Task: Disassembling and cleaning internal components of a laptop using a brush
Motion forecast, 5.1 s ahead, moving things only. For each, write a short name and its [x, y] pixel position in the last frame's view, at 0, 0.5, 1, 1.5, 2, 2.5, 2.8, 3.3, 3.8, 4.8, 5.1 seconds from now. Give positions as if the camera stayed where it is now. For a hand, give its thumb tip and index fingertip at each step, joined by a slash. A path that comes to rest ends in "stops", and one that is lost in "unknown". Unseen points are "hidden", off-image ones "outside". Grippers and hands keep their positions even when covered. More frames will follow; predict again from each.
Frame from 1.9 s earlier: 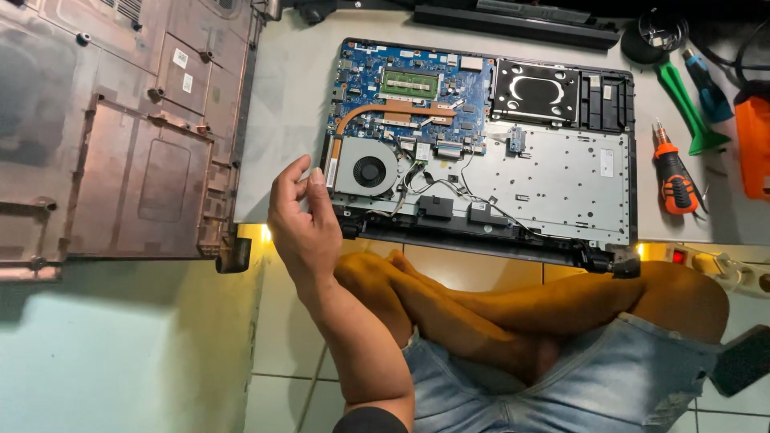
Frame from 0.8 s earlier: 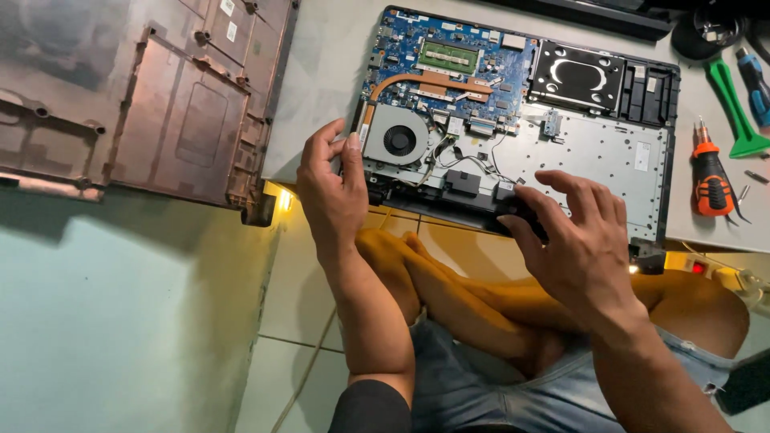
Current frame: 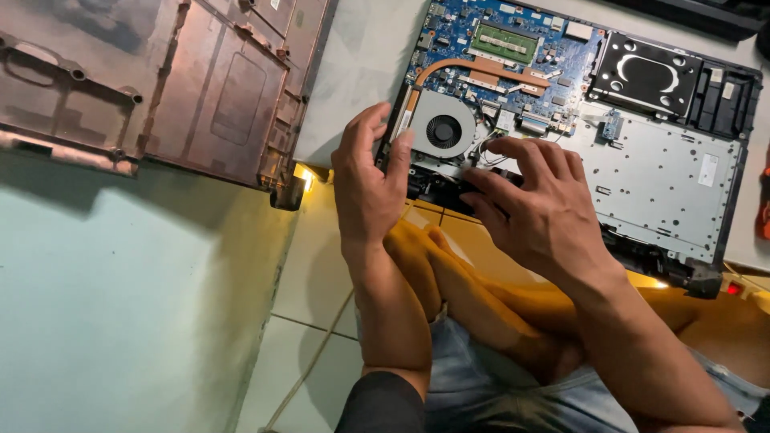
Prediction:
left hand: [410, 140]/[394, 115] [430, 186]/[432, 173] [428, 192]/[417, 178] [430, 186]/[424, 169] [429, 190]/[428, 174] [429, 194]/[435, 176] [426, 199]/[443, 176] [425, 196]/[453, 178] [428, 196]/[452, 180] [425, 199]/[453, 175] [424, 199]/[450, 173]
right hand: [470, 195]/[466, 172] [475, 205]/[472, 179] [465, 171]/[459, 169] [459, 161]/[453, 162] [467, 170]/[452, 167] [479, 179]/[464, 167] [497, 182]/[468, 174] [481, 185]/[471, 173] [482, 186]/[473, 182] [481, 185]/[466, 174] [486, 174]/[466, 169]

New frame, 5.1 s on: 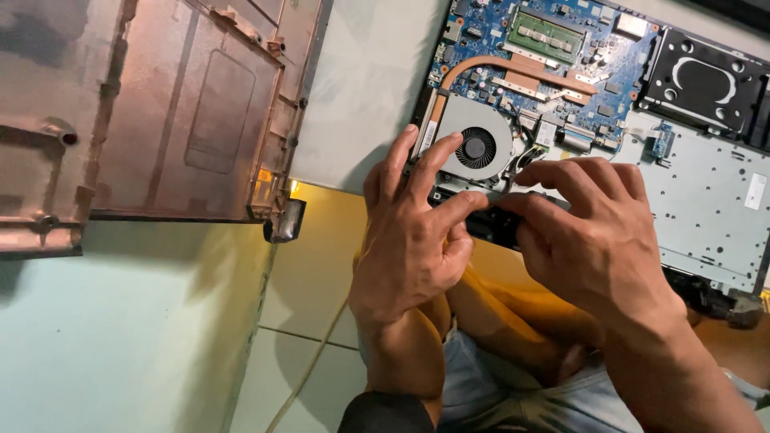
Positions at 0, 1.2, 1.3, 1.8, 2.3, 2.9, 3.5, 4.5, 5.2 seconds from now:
left hand: [450, 232]/[482, 203] [457, 234]/[483, 212] [459, 235]/[484, 214] [465, 238]/[483, 218] [473, 235]/[477, 221] [456, 242]/[498, 216] [492, 233]/[492, 219] [466, 238]/[472, 217] [460, 239]/[483, 215]
right hand: [521, 203]/[498, 197] [507, 195]/[525, 188] [507, 193]/[527, 189] [509, 196]/[529, 190] [512, 194]/[529, 195] [543, 277]/[555, 263] [585, 372]/[575, 347] [556, 334]/[546, 310] [554, 332]/[543, 308]

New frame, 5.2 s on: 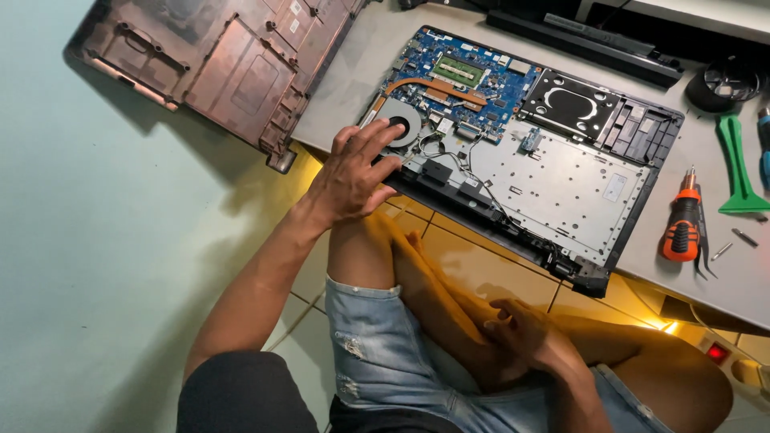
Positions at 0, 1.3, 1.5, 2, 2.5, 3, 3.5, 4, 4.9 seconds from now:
left hand: [389, 191]/[395, 165] [390, 189]/[400, 162] [387, 189]/[403, 158] [394, 191]/[407, 158] [404, 155]/[393, 127] [418, 167]/[413, 154] [409, 156]/[411, 152] [402, 155]/[410, 152] [406, 162]/[409, 154]

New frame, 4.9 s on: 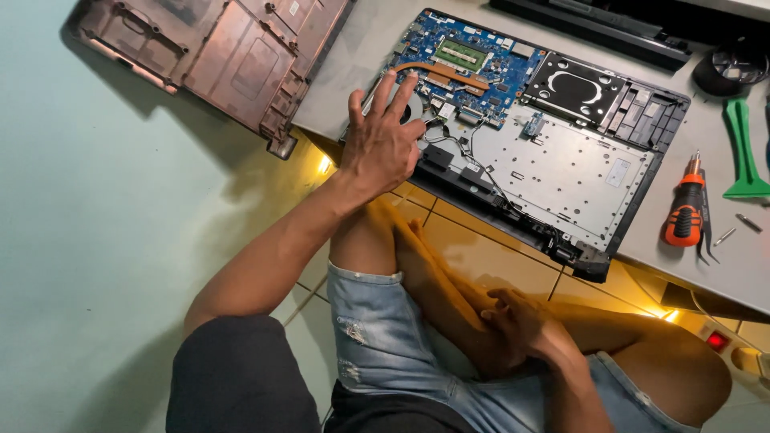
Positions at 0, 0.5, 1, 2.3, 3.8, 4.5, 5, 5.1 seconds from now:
left hand: [409, 146]/[411, 138] [404, 152]/[413, 142] [401, 152]/[408, 139] [377, 119]/[377, 95] [407, 104]/[411, 95] [437, 131]/[446, 125] [427, 123]/[441, 123] [429, 122]/[441, 123]
right hand: [488, 314]/[489, 298] [491, 314]/[490, 296] [490, 315]/[490, 297] [596, 276]/[594, 283] [481, 266]/[486, 265] [473, 271]/[477, 268] stops

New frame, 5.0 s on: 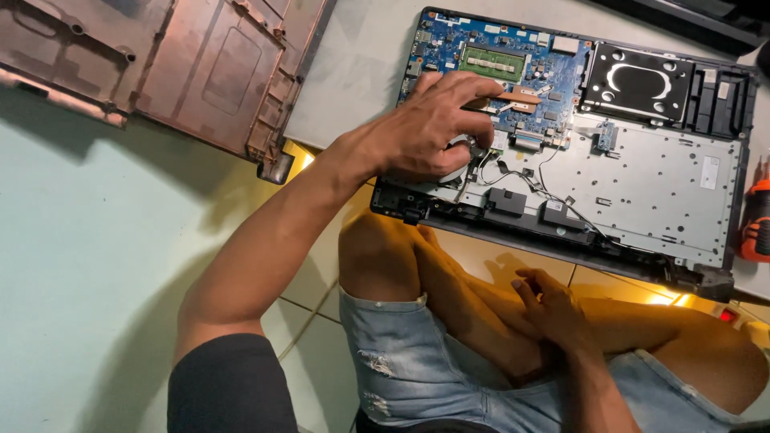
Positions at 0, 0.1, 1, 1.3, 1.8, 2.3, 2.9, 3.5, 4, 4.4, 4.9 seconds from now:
left hand: [462, 151]/[477, 147] [464, 150]/[477, 147] [455, 182]/[464, 165] [455, 177]/[470, 167] [482, 197]/[491, 182] [481, 152]/[498, 133] [490, 150]/[498, 144] [483, 168]/[525, 147] [477, 170]/[519, 150] [586, 216]/[580, 181] [608, 232]/[576, 192]
right hand: [516, 284]/[515, 275] [516, 286]/[515, 275] [515, 291]/[515, 278] [516, 296]/[516, 283] [522, 317]/[513, 296] [517, 318]/[515, 303] [514, 321]/[512, 303] [515, 322]/[512, 302] [515, 326]/[512, 304] [511, 327]/[509, 308] [516, 330]/[514, 307]

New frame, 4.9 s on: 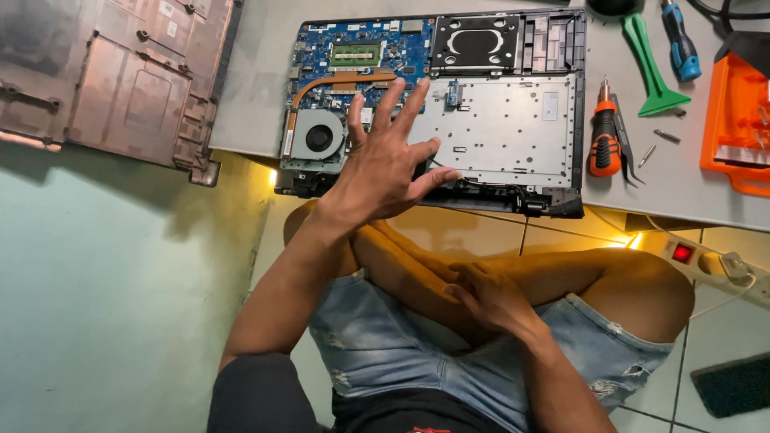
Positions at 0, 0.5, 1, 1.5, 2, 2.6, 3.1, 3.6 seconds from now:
left hand: [456, 172]/[441, 146] [468, 173]/[458, 145] [537, 139]/[528, 99] [539, 126]/[549, 97] [536, 143]/[545, 118] [542, 146]/[545, 108] [550, 170]/[534, 153] [270, 185]/[244, 168]
right hand: [450, 289]/[451, 269] [451, 289]/[453, 271] [451, 293]/[455, 275] [448, 295]/[449, 275] [449, 296]/[450, 274] [451, 296]/[446, 273] [464, 288]/[453, 266] [549, 228]/[603, 201]

